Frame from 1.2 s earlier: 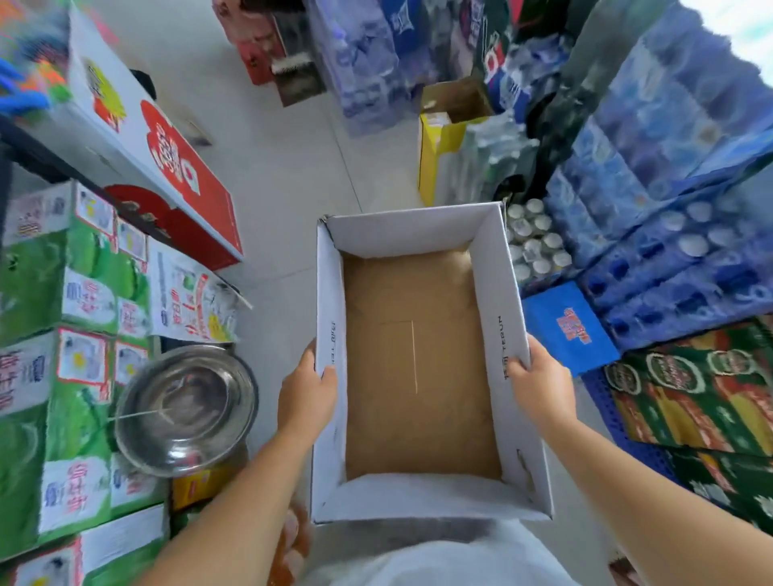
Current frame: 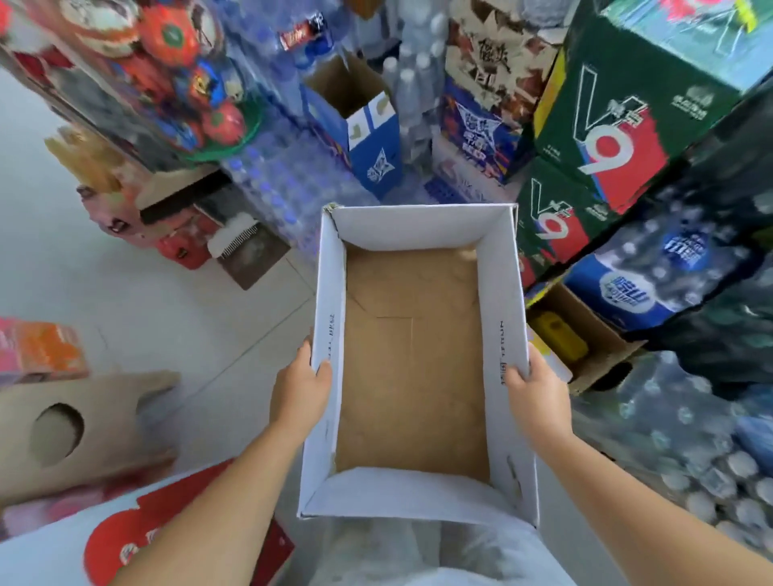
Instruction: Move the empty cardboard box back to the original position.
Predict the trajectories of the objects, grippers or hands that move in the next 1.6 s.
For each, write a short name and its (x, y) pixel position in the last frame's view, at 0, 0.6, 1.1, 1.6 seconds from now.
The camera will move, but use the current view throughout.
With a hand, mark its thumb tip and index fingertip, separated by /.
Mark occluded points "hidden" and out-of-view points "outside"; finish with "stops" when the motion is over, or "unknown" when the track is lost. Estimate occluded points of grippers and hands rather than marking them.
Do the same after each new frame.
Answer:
empty white cardboard box: (417, 360) (405, 288) (422, 306) (442, 295)
left hand: (323, 359)/(320, 337) (359, 261)/(368, 247) (390, 282)/(392, 274) (411, 273)/(413, 264)
right hand: (515, 370)/(503, 340) (453, 324)/(463, 318) (454, 338)/(464, 334) (466, 332)/(475, 329)

